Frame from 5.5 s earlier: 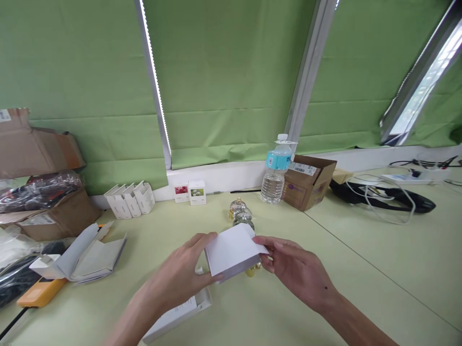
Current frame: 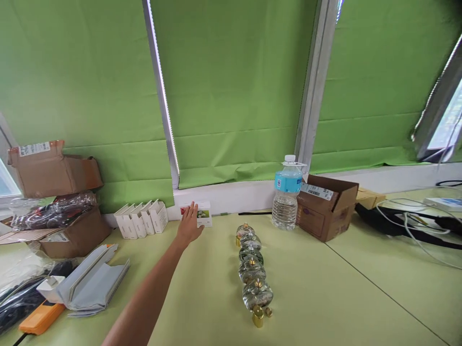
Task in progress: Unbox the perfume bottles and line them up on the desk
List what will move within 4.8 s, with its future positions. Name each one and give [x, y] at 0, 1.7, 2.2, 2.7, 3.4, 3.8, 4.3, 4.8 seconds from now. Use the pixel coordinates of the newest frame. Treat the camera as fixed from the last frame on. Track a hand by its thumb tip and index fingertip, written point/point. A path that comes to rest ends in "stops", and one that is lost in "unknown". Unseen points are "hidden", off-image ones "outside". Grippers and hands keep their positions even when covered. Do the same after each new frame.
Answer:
white perfume box with green picture: [204, 215] [200, 335] [187, 319] [196, 331] [190, 317] [184, 317] [186, 309] [190, 310]
left hand: [204, 224]/[200, 207] outside/[205, 309] [197, 336]/[183, 286] outside/[193, 293] [195, 339]/[182, 292] [196, 336]/[182, 289] [198, 333]/[187, 281] [196, 345]/[194, 286]

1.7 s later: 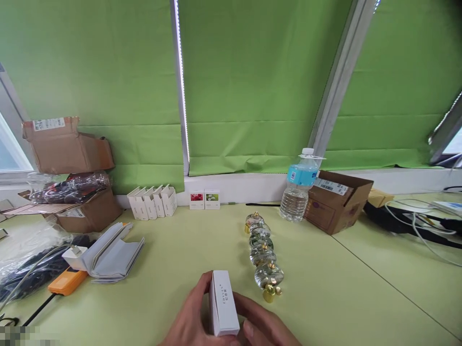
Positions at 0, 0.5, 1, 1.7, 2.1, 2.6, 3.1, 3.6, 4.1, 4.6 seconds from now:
white perfume box with green picture: [224, 304] [208, 291] [216, 301] [212, 288] [206, 288] [207, 282] [210, 284] [207, 283] [210, 286] [211, 285]
left hand: [234, 341]/[223, 284] [216, 306]/[201, 263] [223, 317]/[212, 269] [215, 307]/[202, 267] [216, 305]/[202, 265] [217, 304]/[205, 259] [215, 312]/[212, 264] [211, 310]/[210, 264] [213, 315]/[210, 265] [214, 315]/[211, 266]
right hand: [245, 323]/[218, 292] [218, 286]/[220, 297] [229, 302]/[234, 296] [222, 275]/[214, 248] [220, 296]/[209, 293] [221, 284]/[215, 287] [223, 288]/[228, 296] [222, 287]/[226, 295] [227, 290]/[234, 295] [224, 292]/[224, 292]

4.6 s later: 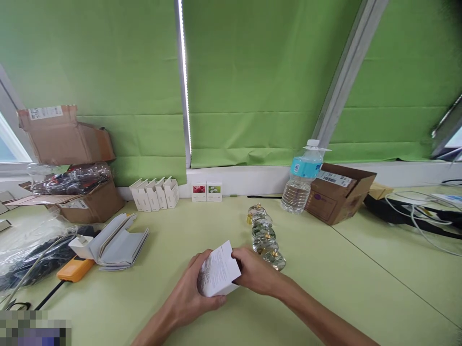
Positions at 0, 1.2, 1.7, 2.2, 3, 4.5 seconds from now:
white perfume box with green picture: [218, 271] [219, 275] [213, 269] [203, 258] [195, 262] [195, 262]
round glass perfume bottle: hidden hidden [229, 257] [227, 273] [225, 303] [244, 301]
silver perfume cap: hidden hidden [242, 254] [240, 263] [236, 279] [294, 284]
left hand: [221, 298]/[217, 254] [221, 304]/[218, 258] [215, 296]/[211, 254] [207, 273]/[197, 238] [228, 316]/[238, 281] [256, 311]/[255, 303]
right hand: [230, 277]/[230, 278] [231, 279]/[232, 283] [240, 261]/[247, 266] unknown

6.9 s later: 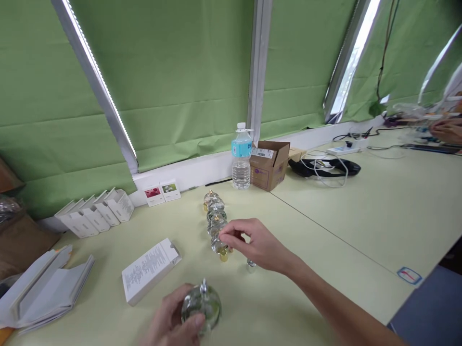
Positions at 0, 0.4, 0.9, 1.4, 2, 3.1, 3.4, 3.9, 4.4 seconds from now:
round glass perfume bottle: hidden [219, 268] [228, 264] [231, 260] stops
small translucent nozzle cover: [221, 236] [229, 225] [234, 225] [235, 226] [234, 276] stops
right hand: [226, 239]/[224, 246] [231, 227]/[229, 230] [239, 227]/[233, 229] [242, 230]/[233, 229] [244, 283]/[233, 288] [237, 282]/[231, 288] [239, 272]/[236, 277] [250, 264]/[244, 269] [247, 270]/[244, 267]

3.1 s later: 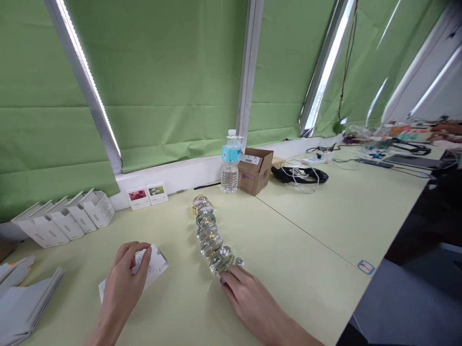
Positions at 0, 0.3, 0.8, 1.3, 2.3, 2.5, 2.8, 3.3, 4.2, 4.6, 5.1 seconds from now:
white perfume box with green picture: [148, 267] [148, 267] [148, 267] [148, 267] [126, 265] [129, 265] [128, 291] [136, 290] stops
silver perfume cap: [239, 262] [239, 263] [240, 264] [238, 268] [233, 271] stops
white cardboard insert: hidden hidden hidden hidden [115, 264] [105, 258] [118, 243] [97, 239] [56, 253] outside outside
left hand: [150, 250]/[149, 250] [150, 250]/[149, 251] [138, 245]/[136, 247] [119, 241]/[117, 242] [113, 297]/[131, 258] [120, 300]/[126, 264] [138, 296]/[131, 254] [140, 251]/[130, 224] [67, 258]/[75, 250] outside/[7, 278] outside
right hand: [228, 283]/[221, 289] [231, 272]/[227, 278] [240, 264]/[234, 269] [238, 270]/[235, 267] [143, 264]/[154, 271] [147, 247]/[154, 256] [163, 210]/[169, 220] [152, 200]/[156, 216] [145, 233]/[145, 234] [147, 230]/[148, 235] [148, 231]/[150, 235]

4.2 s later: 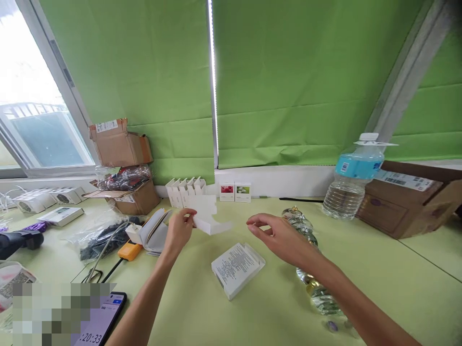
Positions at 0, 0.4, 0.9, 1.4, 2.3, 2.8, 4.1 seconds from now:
white perfume box with green picture: [238, 269] [238, 269] [238, 269] [238, 269] [238, 269] [235, 269] [209, 230]
white cardboard insert: [206, 214] [175, 211] [161, 217] [161, 220] [164, 231] [170, 233] [170, 233]
left hand: [194, 220]/[197, 216] [164, 221]/[168, 217] [154, 219]/[153, 219] [165, 228]/[155, 221] [161, 229]/[159, 226] [186, 231]/[184, 227] [205, 242]/[206, 243]
right hand: [251, 226]/[247, 226] [254, 224]/[250, 228] [255, 225]/[252, 229] [252, 232]/[250, 239] [254, 237]/[252, 242] [246, 248]/[248, 253] [224, 277]/[227, 289]

